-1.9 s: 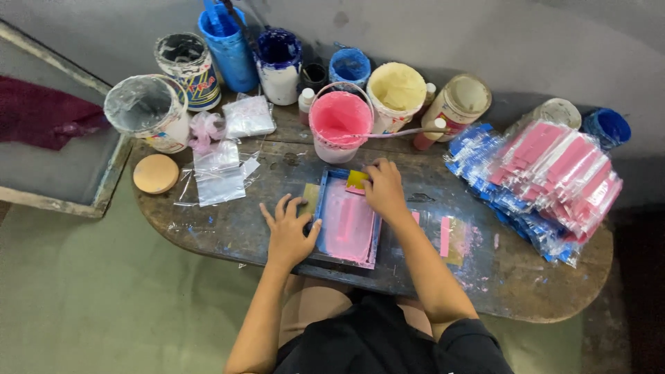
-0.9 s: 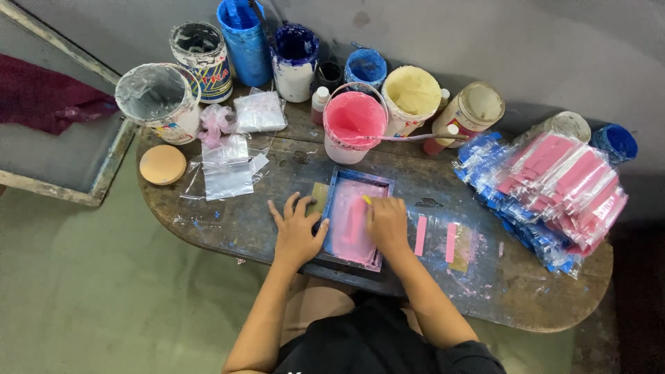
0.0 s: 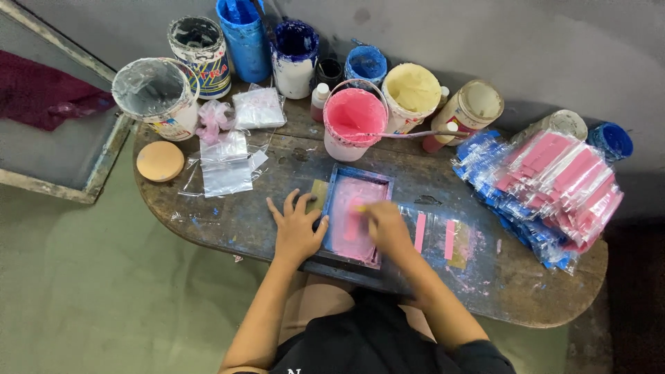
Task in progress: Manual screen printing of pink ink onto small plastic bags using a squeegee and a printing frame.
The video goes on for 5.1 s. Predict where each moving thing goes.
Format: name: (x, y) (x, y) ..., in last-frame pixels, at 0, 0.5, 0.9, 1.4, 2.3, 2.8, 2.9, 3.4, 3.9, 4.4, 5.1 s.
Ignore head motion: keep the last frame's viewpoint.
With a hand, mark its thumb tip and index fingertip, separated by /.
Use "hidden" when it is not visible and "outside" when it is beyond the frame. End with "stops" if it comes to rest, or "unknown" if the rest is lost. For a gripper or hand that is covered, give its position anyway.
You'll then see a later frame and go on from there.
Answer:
small blue screen printing frame: (356, 216) (358, 215) (358, 217) (358, 216) (357, 215) (357, 218) (357, 217) (354, 217) (351, 217) (349, 217) (297, 198)
yellow squeegee: (361, 209) (341, 223) (364, 212) (354, 244) (351, 249) (361, 181) (361, 178) (308, 159) stops
plastic bag strip with pink stripes: (420, 231) (420, 231) (420, 231) (420, 231) (420, 231) (420, 231) (420, 231) (420, 231) (417, 234) (409, 231) (399, 230)
left hand: (327, 216)/(320, 219) (327, 215)/(320, 219) (327, 216)/(320, 219) (327, 215)/(320, 219) (327, 214)/(319, 219) (325, 216)/(320, 220) (325, 216)/(320, 219) (325, 218)/(316, 219) (329, 218)/(317, 223) (326, 218)/(317, 224) (270, 200)/(259, 197)
right hand: (371, 217)/(365, 215) (353, 230)/(341, 223) (373, 219)/(366, 218) (367, 248)/(356, 242) (361, 258)/(356, 250) (368, 177)/(362, 170) (365, 175)/(362, 169) (427, 213)/(422, 200) (466, 254)/(456, 243) (464, 254)/(457, 244) (470, 251)/(467, 242)

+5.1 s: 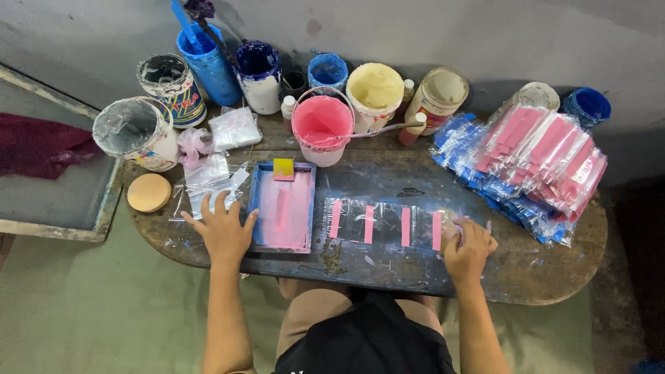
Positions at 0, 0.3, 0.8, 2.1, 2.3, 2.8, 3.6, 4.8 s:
plastic bag strip with pink stripes: (387, 224) (386, 225) (386, 225) (576, 196) (591, 183) (565, 161) hidden hidden
left hand: (253, 213)/(243, 212) (310, 232)/(309, 230) (323, 238)/(325, 241) (540, 189)/(545, 185) (543, 163)/(545, 159) (502, 152)/(506, 144) (364, 233)/(370, 224) (280, 262)/(280, 263)
right hand: (458, 236)/(452, 227) (435, 243)/(427, 236) (390, 272)/(375, 262) (588, 229)/(628, 212) (604, 216)/(641, 199) (589, 246)/(600, 233) (382, 222)/(372, 208) (288, 249)/(279, 220)

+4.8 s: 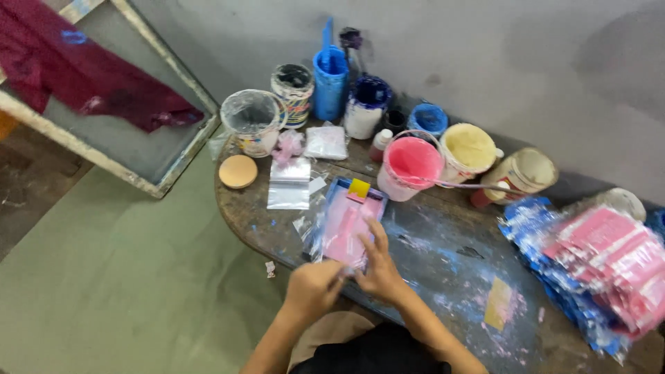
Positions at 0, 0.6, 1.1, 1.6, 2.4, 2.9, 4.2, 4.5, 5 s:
clear plastic bag strip: (317, 237) (433, 296) (431, 277) (438, 275) (437, 269) (436, 268) (432, 262) (433, 262) (432, 268)
left hand: (346, 273)/(343, 274) (397, 260)/(393, 272) (387, 252)/(382, 254) (418, 282)/(434, 272) (431, 280)/(423, 246) (428, 280)/(417, 242) (406, 260)/(393, 231) (406, 260)/(392, 231) (421, 267)/(428, 242)
right hand: (350, 264)/(356, 234) (479, 318)/(473, 318) (477, 299)/(482, 283) (488, 294)/(494, 281) (445, 285)/(465, 263) (444, 283)/(464, 260) (440, 275)/(457, 254) (454, 283)/(476, 263) (424, 265)/(433, 241)

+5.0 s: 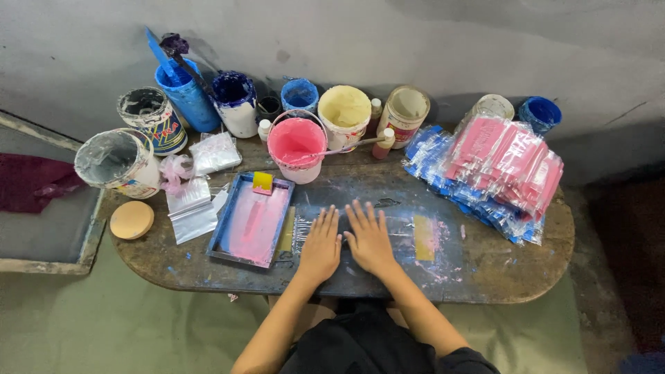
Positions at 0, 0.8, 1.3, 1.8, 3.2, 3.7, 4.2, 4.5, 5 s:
left hand: (340, 236)/(338, 211) (328, 232)/(318, 210) (328, 231)/(315, 211) (328, 233)/(315, 210) (350, 247)/(338, 220) (324, 237)/(308, 215) (319, 238)/(308, 216) stops
right hand: (345, 233)/(346, 207) (369, 234)/(379, 209) (384, 223)/(403, 199) (337, 242)/(341, 215) (350, 242)/(353, 215) (372, 233)/(386, 208) (328, 243)/(328, 216) (325, 244)/(323, 218) (376, 233)/(384, 209)

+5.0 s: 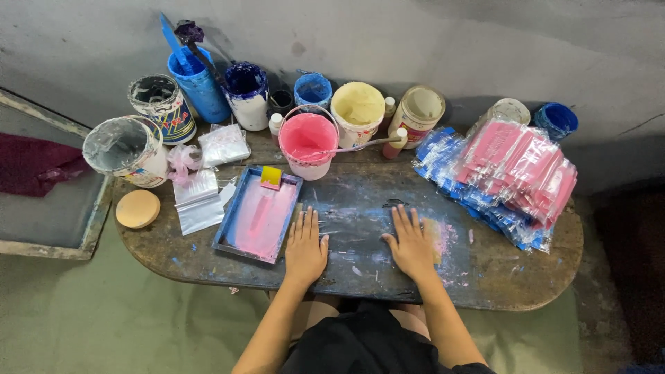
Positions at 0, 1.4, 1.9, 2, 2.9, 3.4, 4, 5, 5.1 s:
small blue screen printing frame: (258, 214) (258, 221) (298, 233) (317, 234) (420, 239) stops
left hand: (326, 236)/(315, 213) (210, 253)/(211, 242) (268, 279)/(267, 264) (286, 278)/(285, 264) (390, 274)/(389, 259) (395, 276)/(393, 259) (390, 276)/(388, 262) (318, 199)/(287, 175) (315, 187)/(279, 162)
right hand: (384, 234)/(393, 210) (291, 245)/(289, 232) (335, 252)/(334, 237) (354, 256)/(351, 241) (451, 267)/(450, 251) (455, 268)/(454, 252) (451, 267)/(449, 250) (337, 195)/(343, 171) (330, 183)/(337, 157)

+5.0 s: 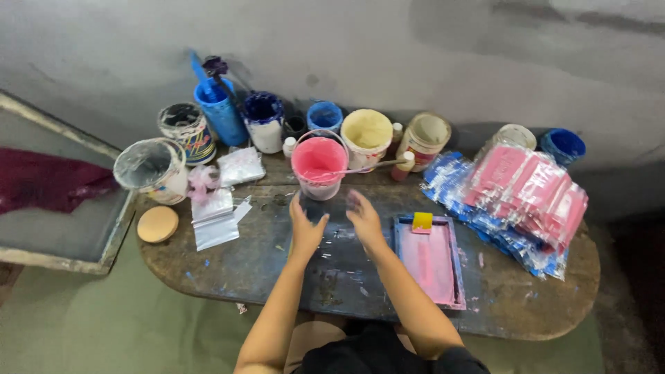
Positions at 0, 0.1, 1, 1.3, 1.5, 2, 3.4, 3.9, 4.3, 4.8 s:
pink ink bucket: (319, 165) (320, 165) (340, 183) (368, 193) (380, 200) stops
long ink stirring stick: (364, 168) (364, 168) (364, 168) (390, 236) (406, 241) (403, 241) (448, 236) (450, 236) (454, 237) (459, 240)
left hand: (327, 217)/(298, 193) (326, 206)/(292, 181) (354, 211)/(312, 185) (376, 220)/(339, 184) (376, 218)/(353, 183) stops
right hand: (346, 214)/(353, 192) (340, 203)/(347, 178) (362, 225)/(371, 202) (392, 239)/(385, 231) (408, 245)/(400, 238) (404, 247)/(395, 237) (473, 249)/(466, 241) (477, 250)/(468, 243) (483, 252)/(473, 244) (488, 255)/(479, 247)

